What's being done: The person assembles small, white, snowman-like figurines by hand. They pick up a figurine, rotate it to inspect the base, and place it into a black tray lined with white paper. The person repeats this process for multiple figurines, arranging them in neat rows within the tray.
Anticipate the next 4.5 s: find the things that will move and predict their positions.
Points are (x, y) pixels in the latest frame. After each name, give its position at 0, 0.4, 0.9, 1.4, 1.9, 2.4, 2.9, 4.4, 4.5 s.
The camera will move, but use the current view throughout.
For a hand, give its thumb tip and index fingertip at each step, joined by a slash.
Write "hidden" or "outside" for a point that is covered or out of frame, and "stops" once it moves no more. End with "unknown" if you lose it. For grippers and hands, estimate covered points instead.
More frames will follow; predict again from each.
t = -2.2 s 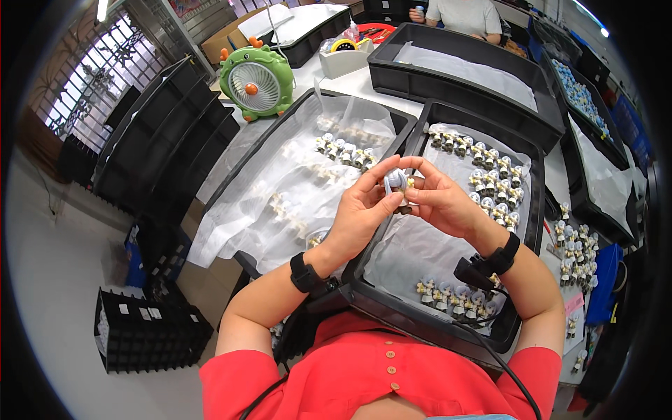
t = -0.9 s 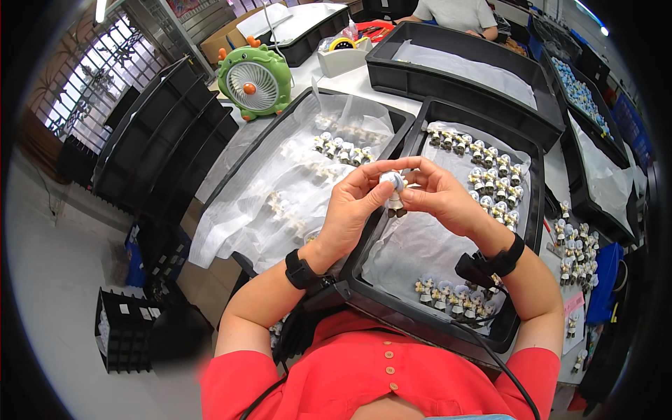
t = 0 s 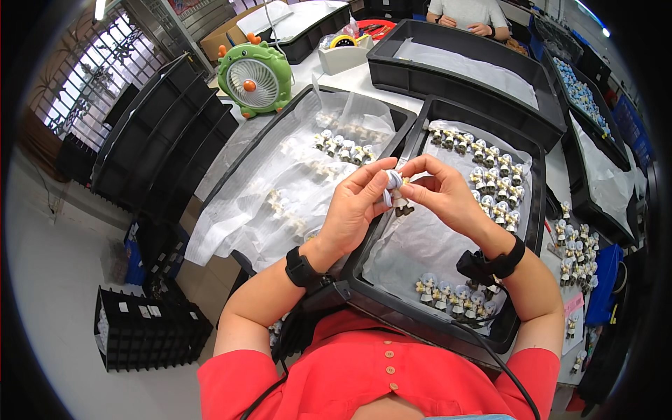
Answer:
small white figurine: (397, 189) (399, 182) (393, 179) (391, 178) (387, 175) (386, 165) (386, 166) (312, 121) (312, 124)
left hand: (382, 173)/(392, 159) (379, 174)/(391, 154) (374, 168)/(387, 152) (371, 168)/(381, 153) (368, 165)/(378, 150) (361, 162)/(373, 148) (362, 161)/(374, 150) (315, 127)/(309, 118) (315, 131)/(309, 121)
right hand: (404, 189)/(401, 176) (409, 180)/(405, 169) (398, 205)/(401, 158) (395, 213)/(400, 154) (398, 205)/(397, 162) (408, 184)/(402, 151) (410, 176)/(395, 158) (425, 171)/(421, 148) (426, 170)/(422, 148)

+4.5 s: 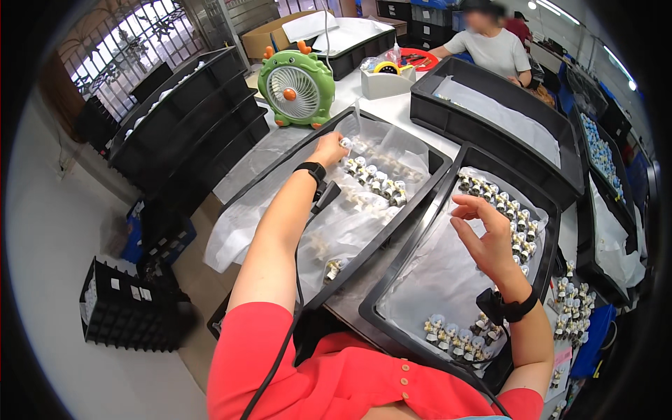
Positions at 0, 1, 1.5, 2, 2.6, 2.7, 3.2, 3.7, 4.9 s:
small white figurine: (344, 145) (345, 155) (345, 161) stops
small white figurine: hidden hidden (451, 224) (436, 225) (435, 223) (435, 223) (432, 222) (421, 229) (422, 232)
left hand: (347, 154)/(343, 142) (408, 188)/(416, 174) (432, 217)/(439, 203) (436, 235)/(434, 206) (425, 224)/(431, 199) (425, 223)/(432, 199) (421, 218)/(431, 199) (429, 234)/(431, 209) (418, 233)/(440, 206)
right hand: (457, 220)/(458, 199) (477, 266)/(473, 233) (442, 244)/(458, 177) (429, 254)/(451, 187) (425, 252)/(455, 183) (425, 252)/(455, 183) (429, 249)/(450, 190) (424, 254)/(437, 208) (420, 259)/(432, 207)

